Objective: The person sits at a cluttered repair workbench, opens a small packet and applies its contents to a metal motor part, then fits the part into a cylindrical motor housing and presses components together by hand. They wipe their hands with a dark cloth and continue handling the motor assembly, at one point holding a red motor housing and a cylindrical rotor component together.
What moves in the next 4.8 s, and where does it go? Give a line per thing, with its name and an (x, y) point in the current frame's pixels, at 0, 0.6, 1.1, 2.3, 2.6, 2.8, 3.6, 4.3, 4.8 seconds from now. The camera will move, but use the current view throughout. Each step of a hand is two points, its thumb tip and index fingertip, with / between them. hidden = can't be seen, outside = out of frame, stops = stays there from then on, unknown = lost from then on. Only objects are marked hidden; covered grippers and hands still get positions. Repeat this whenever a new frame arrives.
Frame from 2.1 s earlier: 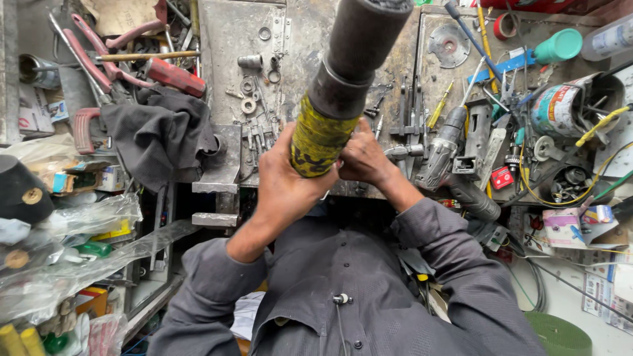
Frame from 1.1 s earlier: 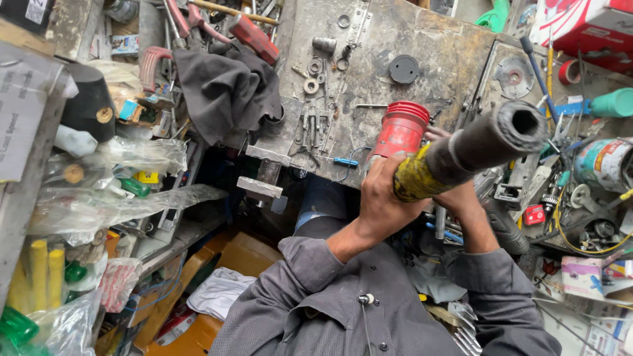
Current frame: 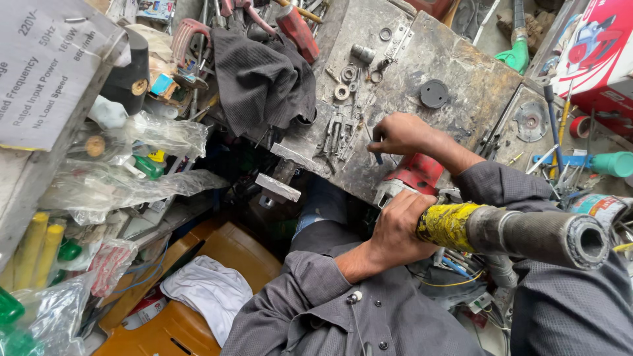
red power hammer body with yellow-taped metal barrel: (435, 218) (419, 192) (385, 217) (392, 212) (390, 214) (387, 213) (397, 160) (401, 183) (439, 196)
small blue-handled screwdriver: (377, 153) (372, 140) stops
left hand: (439, 234)/(435, 202) (425, 227)/(417, 194) (406, 244)/(397, 227) (405, 237)/(394, 225) (397, 230)/(386, 217) (392, 229)/(384, 214) (420, 188)/(411, 177) (424, 206)/(419, 188) (439, 235)/(444, 200)
right hand: (369, 151)/(378, 146) (457, 185)/(459, 177) (409, 209)/(410, 188) (423, 198)/(420, 176) (420, 208)/(418, 189) (415, 211)/(415, 193) (410, 204)/(420, 177) (414, 203)/(426, 180) (480, 235)/(486, 206)

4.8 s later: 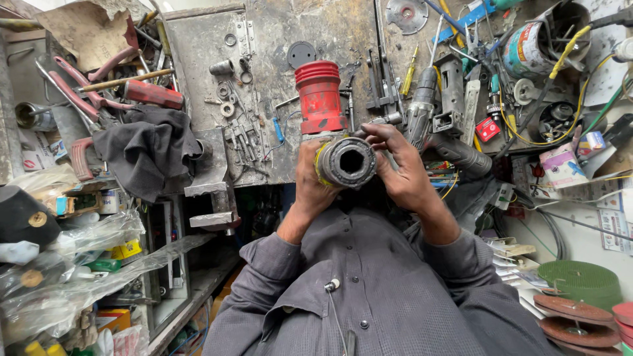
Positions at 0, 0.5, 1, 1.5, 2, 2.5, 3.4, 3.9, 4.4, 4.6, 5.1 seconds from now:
red power hammer body with yellow-taped metal barrel: (328, 143) (319, 146) (325, 135) (324, 135) (319, 136) (313, 132) (310, 135) (309, 138) (308, 138) (308, 137) (312, 134)
left hand: (355, 174)/(331, 144) (330, 204)/(294, 118) (366, 175)/(355, 140) (367, 175)/(357, 144) (361, 174)/(347, 143) (350, 166)/(335, 143) (362, 176)/(352, 138) stops
right hand: (368, 156)/(364, 126) (346, 173)/(332, 143) (342, 183)/(339, 153) (336, 183)/(339, 155) (350, 170)/(364, 130) (340, 100)/(342, 92) (366, 166)/(366, 151) (360, 182)/(364, 176) (351, 189)/(354, 179) (352, 186)/(356, 176) (348, 188)/(351, 172)

